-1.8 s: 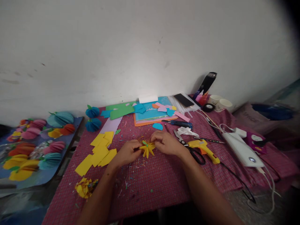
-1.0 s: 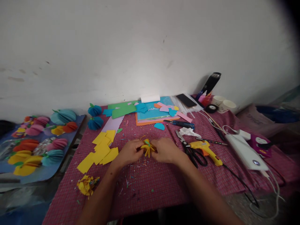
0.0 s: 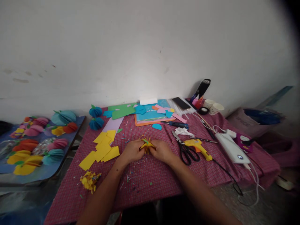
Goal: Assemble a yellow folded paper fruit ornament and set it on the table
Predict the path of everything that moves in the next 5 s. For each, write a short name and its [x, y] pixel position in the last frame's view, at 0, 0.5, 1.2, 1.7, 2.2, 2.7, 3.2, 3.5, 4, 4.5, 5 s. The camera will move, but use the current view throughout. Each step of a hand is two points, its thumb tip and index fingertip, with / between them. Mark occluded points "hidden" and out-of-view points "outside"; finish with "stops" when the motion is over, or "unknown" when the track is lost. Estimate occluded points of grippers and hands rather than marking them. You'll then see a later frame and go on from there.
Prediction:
left hand: [145, 148]/[145, 151] [145, 152]/[144, 152] [142, 148]/[145, 149] [141, 147]/[143, 150] [140, 148]/[140, 150] [140, 148]/[140, 150] [141, 148]/[140, 151] [141, 146]/[141, 148] [142, 146]/[141, 149] [143, 148]/[142, 150] [147, 150]/[147, 137]
right hand: [151, 147]/[150, 149] [149, 150]/[150, 150] [150, 145]/[151, 148] [149, 161]/[148, 137] [154, 148]/[156, 140] [154, 153]/[158, 156] [154, 150]/[154, 154] [155, 147]/[153, 148] [154, 146]/[156, 150] [152, 148]/[156, 151] [152, 150]/[155, 149]

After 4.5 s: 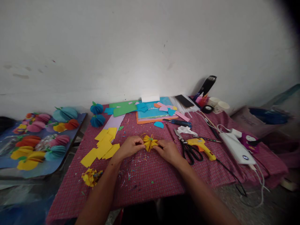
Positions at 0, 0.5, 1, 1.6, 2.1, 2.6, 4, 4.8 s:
left hand: [145, 146]/[143, 148] [149, 148]/[149, 135] [149, 148]/[150, 136] [148, 149]/[149, 136] [149, 153]/[150, 134] [150, 152]/[151, 134] [147, 147]/[152, 136] [147, 148]/[152, 137]
right hand: [154, 146]/[158, 150] [154, 148]/[157, 148] [153, 151]/[157, 139] [153, 151]/[153, 140] [153, 152]/[152, 145] [153, 151]/[152, 147] [155, 147]/[154, 142] [155, 146]/[153, 137]

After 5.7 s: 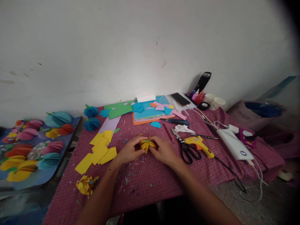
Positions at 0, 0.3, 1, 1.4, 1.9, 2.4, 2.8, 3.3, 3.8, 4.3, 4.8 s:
left hand: [144, 151]/[148, 139] [144, 151]/[148, 138] [145, 152]/[147, 138] [147, 153]/[148, 137] [146, 153]/[148, 138] [145, 153]/[148, 138] [143, 149]/[148, 139] [143, 150]/[143, 147] [143, 152]/[147, 141] [144, 151]/[148, 141] [143, 145]/[147, 137]
right hand: [151, 147]/[149, 144] [152, 146]/[150, 149] [152, 147]/[150, 141] [148, 151]/[150, 140] [153, 149]/[150, 140] [152, 146]/[150, 145] [153, 146]/[151, 147] [150, 156]/[150, 141] [153, 152]/[149, 143] [152, 148]/[147, 145] [151, 147]/[148, 146]

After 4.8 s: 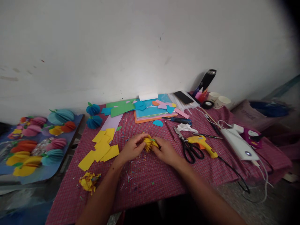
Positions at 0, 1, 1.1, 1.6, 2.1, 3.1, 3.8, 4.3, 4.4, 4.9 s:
left hand: [145, 143]/[149, 136] [148, 145]/[150, 134] [148, 145]/[150, 134] [148, 144]/[150, 133] [148, 145]/[151, 134] [147, 146]/[153, 134] [147, 157]/[142, 158] [148, 156]/[147, 155] [147, 154]/[145, 156] [144, 149]/[141, 154]
right hand: [153, 146]/[150, 144] [153, 148]/[149, 140] [153, 147]/[150, 141] [153, 144]/[151, 145] [152, 144]/[152, 147] [152, 147]/[151, 148] [153, 160]/[150, 141] [151, 157]/[150, 143] [150, 157]/[149, 144] [152, 155]/[153, 147]

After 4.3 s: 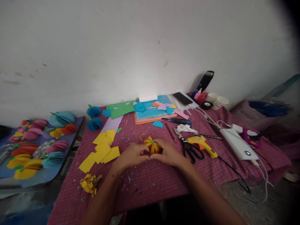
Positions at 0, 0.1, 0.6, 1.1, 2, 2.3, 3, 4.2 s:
left hand: [149, 157]/[147, 156] [148, 155]/[146, 157] [145, 150]/[142, 155] [146, 149]/[144, 152] [148, 151]/[144, 153] [147, 148]/[145, 152] [149, 146]/[152, 143] [150, 149]/[151, 148]
right hand: [151, 158]/[150, 144] [151, 158]/[150, 145] [153, 156]/[153, 148] [153, 153]/[153, 144] [156, 148]/[154, 147] [155, 149]/[152, 143] [154, 148]/[153, 150] [154, 147]/[154, 151]

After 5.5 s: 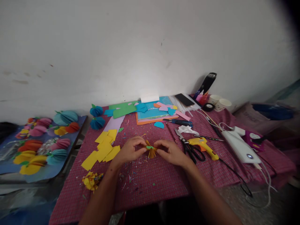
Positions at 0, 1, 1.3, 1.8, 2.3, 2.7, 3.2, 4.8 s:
left hand: [146, 149]/[147, 149] [150, 157]/[153, 138] [149, 157]/[153, 139] [148, 155]/[153, 139] [147, 154]/[153, 139] [148, 154]/[153, 140] [149, 156]/[154, 139] [149, 152]/[148, 156]
right hand: [158, 151]/[154, 149] [156, 155]/[154, 143] [156, 156]/[154, 146] [157, 156]/[155, 147] [157, 154]/[157, 149] [158, 150]/[158, 147] [155, 150]/[156, 153] [163, 141]/[160, 143]

